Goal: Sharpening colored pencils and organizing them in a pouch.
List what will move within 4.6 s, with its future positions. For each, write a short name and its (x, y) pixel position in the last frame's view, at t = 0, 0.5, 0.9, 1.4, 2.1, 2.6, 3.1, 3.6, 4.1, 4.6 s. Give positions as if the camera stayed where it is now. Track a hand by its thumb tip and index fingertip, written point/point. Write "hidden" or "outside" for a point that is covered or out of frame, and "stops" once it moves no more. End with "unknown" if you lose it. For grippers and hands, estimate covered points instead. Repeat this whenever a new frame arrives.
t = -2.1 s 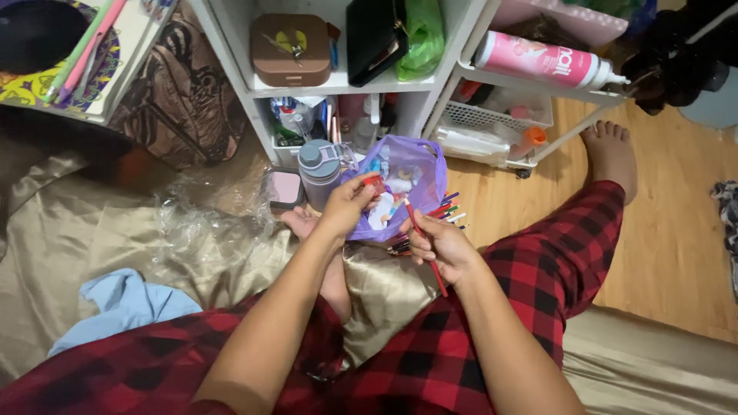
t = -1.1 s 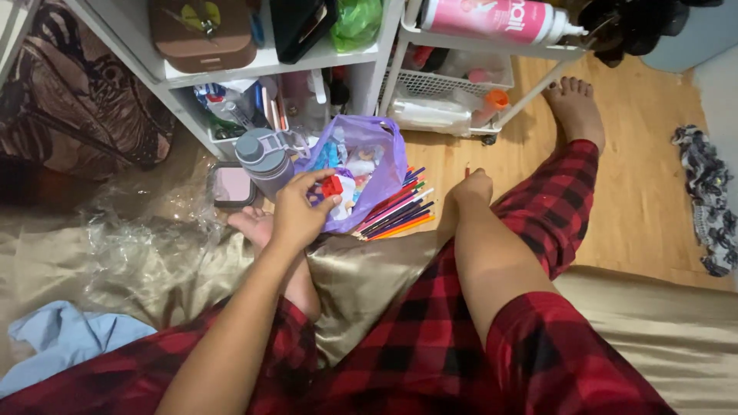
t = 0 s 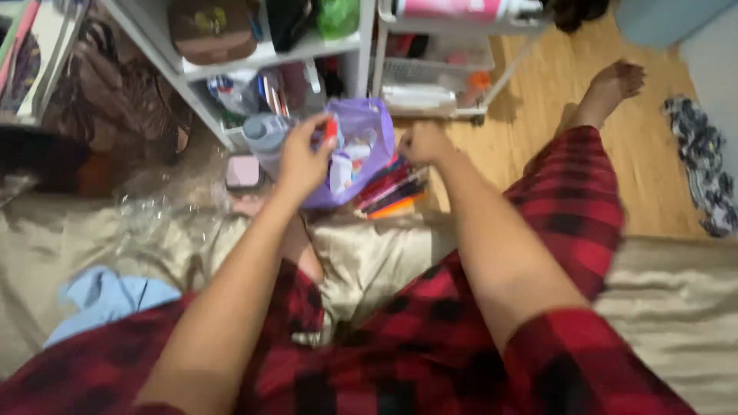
red pencil sharpener: (331, 129) (367, 114) (392, 103) (363, 153) (373, 118) (382, 112) (383, 113) (376, 111) (365, 117) (362, 119)
dark red pencil: (471, 166) (471, 166) (471, 166) (471, 166) (471, 166) (471, 166) (473, 160) (476, 154) (477, 98) (450, 97)
small clear plastic cup: hidden hidden hidden hidden hidden hidden (492, 74) (463, 113) stops
left hand: (334, 153)/(328, 127) (372, 96)/(374, 95) (385, 105)/(388, 107) (363, 164)/(367, 154) (376, 131)/(375, 109) (384, 123)/(382, 102) (386, 123)/(384, 103) (380, 123)/(378, 103) (369, 126)/(368, 106) (367, 129)/(366, 108)
right hand: (401, 162)/(408, 162) (412, 154)/(422, 153) (445, 134)/(453, 122) (413, 160)/(415, 158) (496, 33)/(511, 23) (484, 7)/outside (487, 106)/(503, 95) (474, 173)/(487, 166) (468, 114)/(476, 110) (447, 131)/(461, 118)

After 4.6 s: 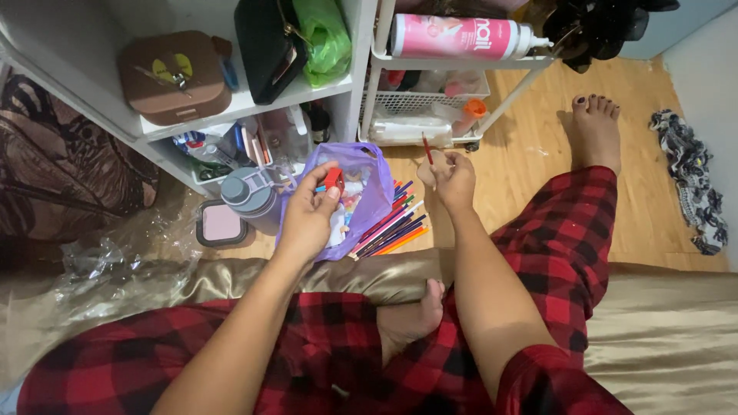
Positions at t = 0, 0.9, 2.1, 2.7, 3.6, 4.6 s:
red pencil sharpener: (332, 179) (333, 181) (343, 180) (346, 184) (356, 203) (351, 201)
dark red pencil: (429, 154) (436, 178) stops
purple pencil: hidden hidden (380, 239) (380, 240) (372, 277) (356, 236)
left hand: (338, 190)/(336, 165) (338, 188)/(338, 168) (334, 186)/(343, 164) (337, 190)/(348, 166) (346, 205)/(361, 191) (348, 204)/(361, 196)
right hand: (432, 169)/(447, 155) (390, 214)/(387, 201) (396, 244)/(402, 239) (394, 245)/(402, 240) (369, 225)/(367, 243) (358, 220)/(356, 232)

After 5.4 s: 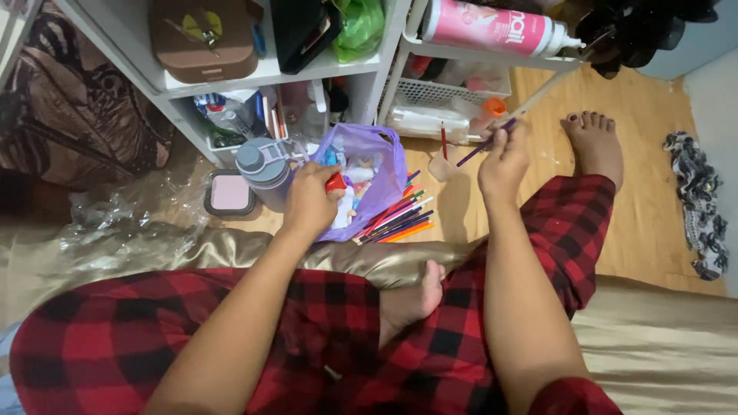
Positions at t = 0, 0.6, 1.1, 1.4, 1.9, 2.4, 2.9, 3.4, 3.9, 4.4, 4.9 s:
red pencil sharpener: (336, 182) (340, 178) (340, 169) (351, 161) (360, 164) (338, 163) (344, 185) (341, 184) (346, 185) (333, 192) (318, 187)
purple pencil: (485, 143) (445, 149) stops
bright red pencil: hidden hidden hidden (448, 189) (435, 192) (394, 195) (371, 224) (367, 213) (362, 210) (338, 242) (357, 229)
left hand: (344, 195)/(341, 168) (346, 186)/(342, 165) (332, 170)/(344, 159) (340, 168)/(351, 149) (349, 172)/(360, 151) (334, 169)/(340, 155) (341, 181)/(355, 181) (345, 185)/(353, 182) (341, 184)/(350, 183) (325, 185)/(335, 190) (315, 185)/(325, 185)
right hand: (496, 132)/(492, 127) (404, 197)/(400, 188) (433, 187)/(433, 178) (470, 186)/(481, 185) (449, 193)/(463, 190) (426, 206)/(435, 200) (384, 227)/(383, 236) (376, 212)/(384, 217) (364, 208)/(369, 212) (343, 229)/(336, 235) (403, 193)/(401, 191)

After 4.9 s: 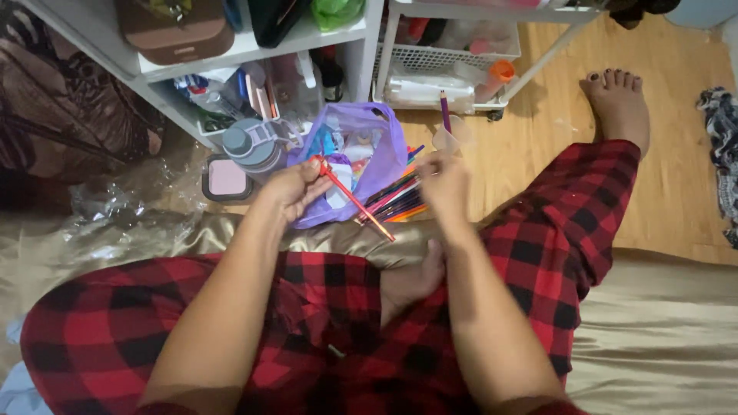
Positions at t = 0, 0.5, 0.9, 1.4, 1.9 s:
red pencil sharpener: (319, 165) (331, 162) (334, 160) (340, 163) (339, 155)
bright red pencil: (360, 206) (363, 213) (365, 211) (373, 209) (355, 191)
left hand: (316, 162)/(326, 163) (326, 159)/(335, 160) (330, 158)/(338, 159) (336, 160)/(343, 161) (336, 155)/(343, 152)
right hand: (406, 168)/(404, 167) (383, 198)/(386, 188) (394, 189)/(401, 181) (372, 154)/(382, 149) (347, 190)/(357, 181)

